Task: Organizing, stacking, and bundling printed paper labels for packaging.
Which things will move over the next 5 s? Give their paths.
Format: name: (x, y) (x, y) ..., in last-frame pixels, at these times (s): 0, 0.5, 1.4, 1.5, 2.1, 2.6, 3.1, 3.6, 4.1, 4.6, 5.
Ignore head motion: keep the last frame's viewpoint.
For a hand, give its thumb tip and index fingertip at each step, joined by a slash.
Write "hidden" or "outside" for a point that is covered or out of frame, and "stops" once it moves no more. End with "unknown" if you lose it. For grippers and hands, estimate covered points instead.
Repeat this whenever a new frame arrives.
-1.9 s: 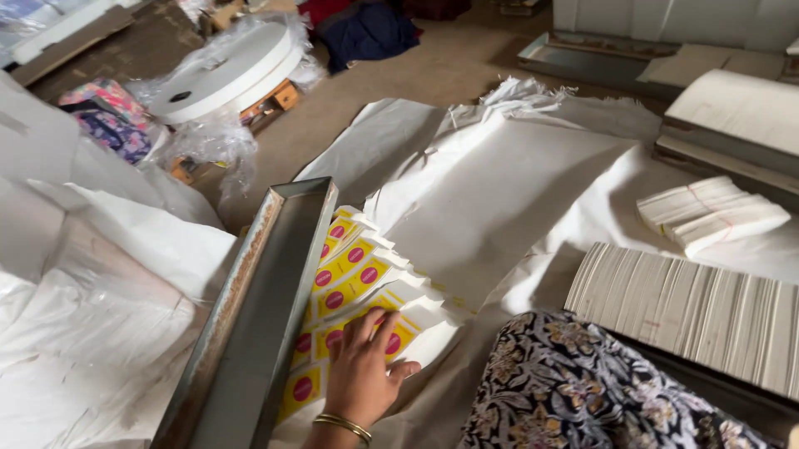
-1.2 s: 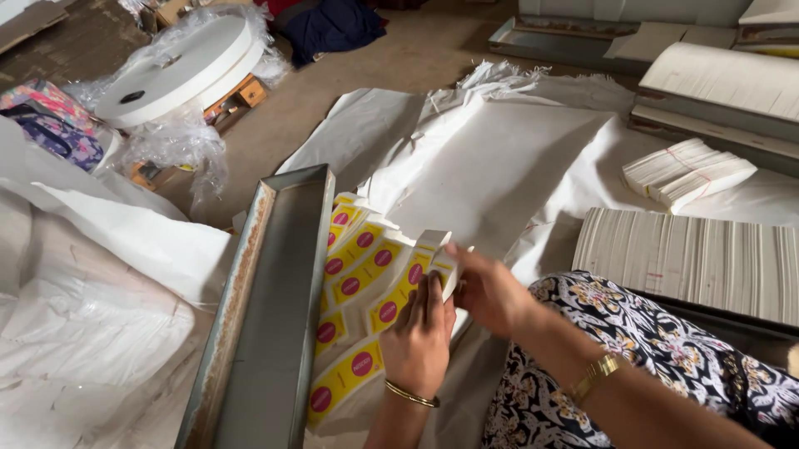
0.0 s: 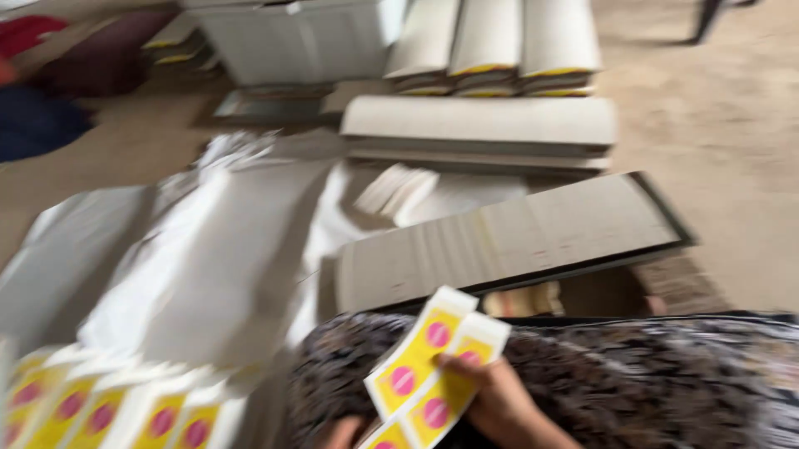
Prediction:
thick stack of yellow and pink labels: (437, 368) (431, 355) (488, 300) (489, 299) (393, 433) (363, 432) (393, 385) (411, 366) (407, 384) (484, 339) (462, 382)
thin stack of yellow and pink labels: hidden hidden hidden hidden hidden hidden hidden hidden hidden (263, 421) outside
right hand: (442, 359)/(437, 337) (435, 344)/(427, 331) unknown

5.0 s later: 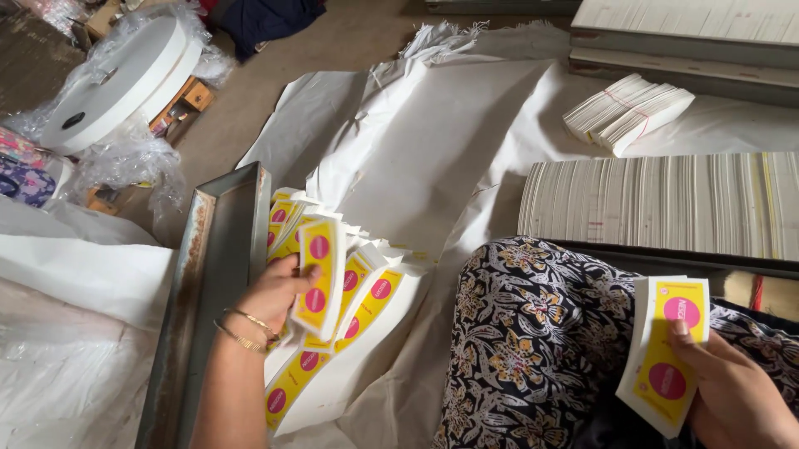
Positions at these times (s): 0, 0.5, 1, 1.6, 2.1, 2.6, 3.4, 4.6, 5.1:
thick stack of yellow and pink labels: (668, 349) (580, 404) (552, 379) (564, 371) (559, 370) (543, 341) (496, 330) (505, 334) (509, 335)
thin stack of yellow and pink labels: (318, 277) (501, 335) (507, 353) (513, 374) (323, 281) (328, 293) stops
left hand: (320, 276)/(326, 266) (479, 340)/(478, 315) unknown
right hand: (684, 324)/(659, 327) (582, 400)/(560, 372) (558, 398)/(536, 363) (574, 372)/(556, 363) (568, 369)/(565, 354) (525, 364)/(514, 322) (528, 343)/(509, 299) (545, 353)/(518, 299) (559, 353)/(532, 302)

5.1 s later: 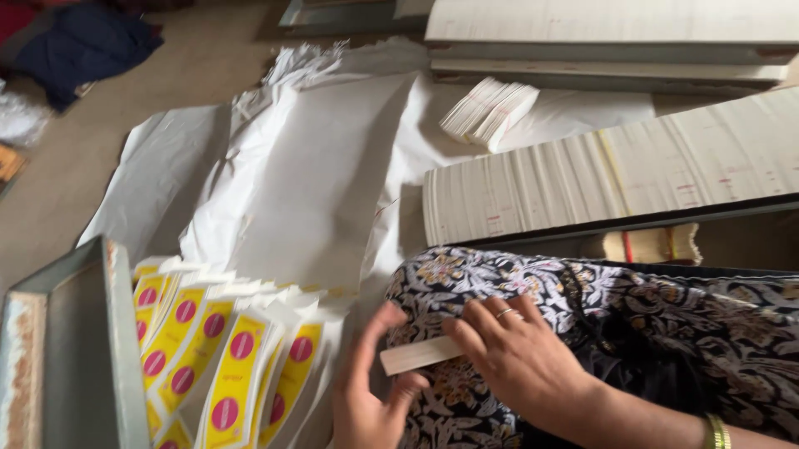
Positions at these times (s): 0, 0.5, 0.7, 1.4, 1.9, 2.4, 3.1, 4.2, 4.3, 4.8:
thick stack of yellow and pink labels: (437, 350) (566, 239) outside outside outside outside outside outside outside outside
left hand: (387, 360)/(376, 304) (437, 248)/(451, 237) (616, 164)/(610, 95) (613, 181)/(614, 154) (597, 192)/(597, 176) outside outside outside outside outside
right hand: (485, 351)/(449, 310) (604, 264)/(591, 247) outside outside outside outside outside outside outside outside

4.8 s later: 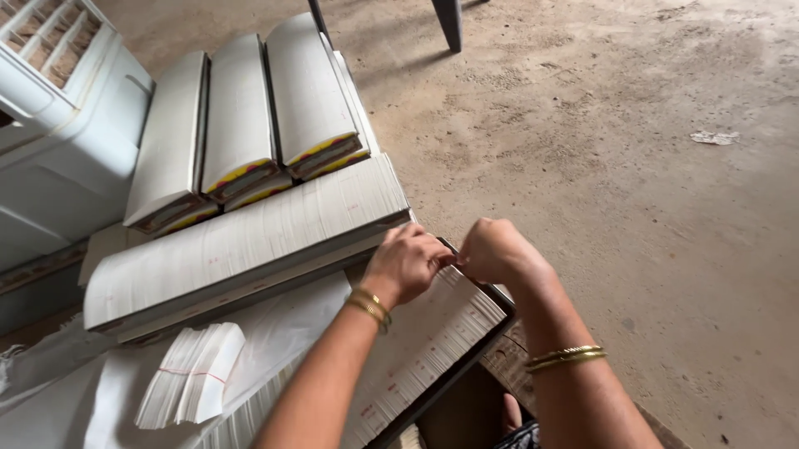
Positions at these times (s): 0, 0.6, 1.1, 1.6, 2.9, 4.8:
thick stack of yellow and pink labels: (474, 279) (462, 280) (471, 279) (468, 285) (451, 295) hidden
left hand: (452, 250)/(449, 253) (446, 257)/(438, 264) (453, 265)/(442, 248) (497, 328)/(460, 269) (443, 273)/(440, 274) outside
right hand: (473, 261)/(475, 266) (474, 279)/(473, 285) (501, 289)/(499, 285) (501, 310)/(494, 301) (476, 299)/(476, 302) unknown

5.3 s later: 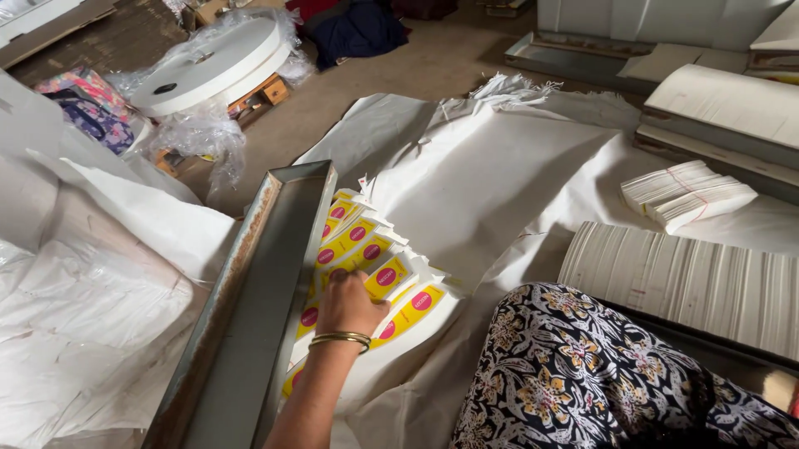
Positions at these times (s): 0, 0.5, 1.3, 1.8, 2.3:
thin stack of yellow and pink labels: (381, 282) (426, 286) (531, 367) (529, 370) (607, 344)
left hand: (386, 300)/(365, 280) (434, 320)/(418, 293) (511, 369)/(514, 343) (505, 370)/(499, 327) (580, 326)/(588, 314)

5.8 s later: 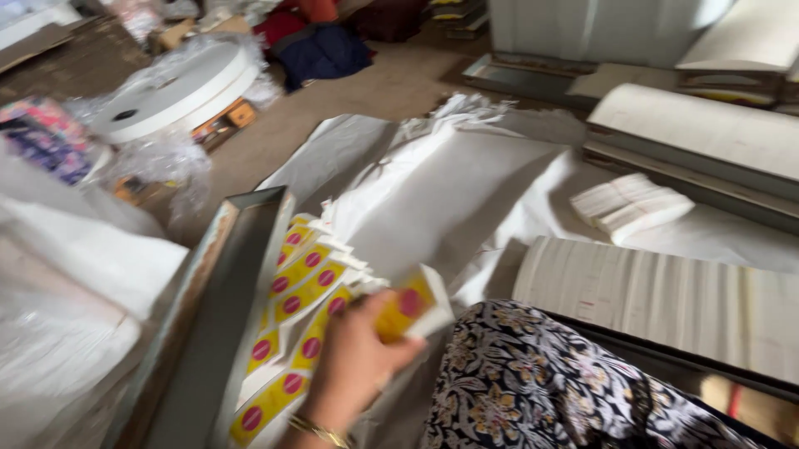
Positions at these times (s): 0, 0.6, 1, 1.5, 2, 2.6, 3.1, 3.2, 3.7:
small stack of yellow and pink labels: (402, 309) (496, 382) (464, 369) (467, 375) (618, 327) outside outside outside outside
left hand: (418, 338)/(393, 294) (468, 384)/(473, 363) (396, 381)/(424, 340) (464, 388)/(455, 361) (590, 308)/(573, 261) outside outside outside outside

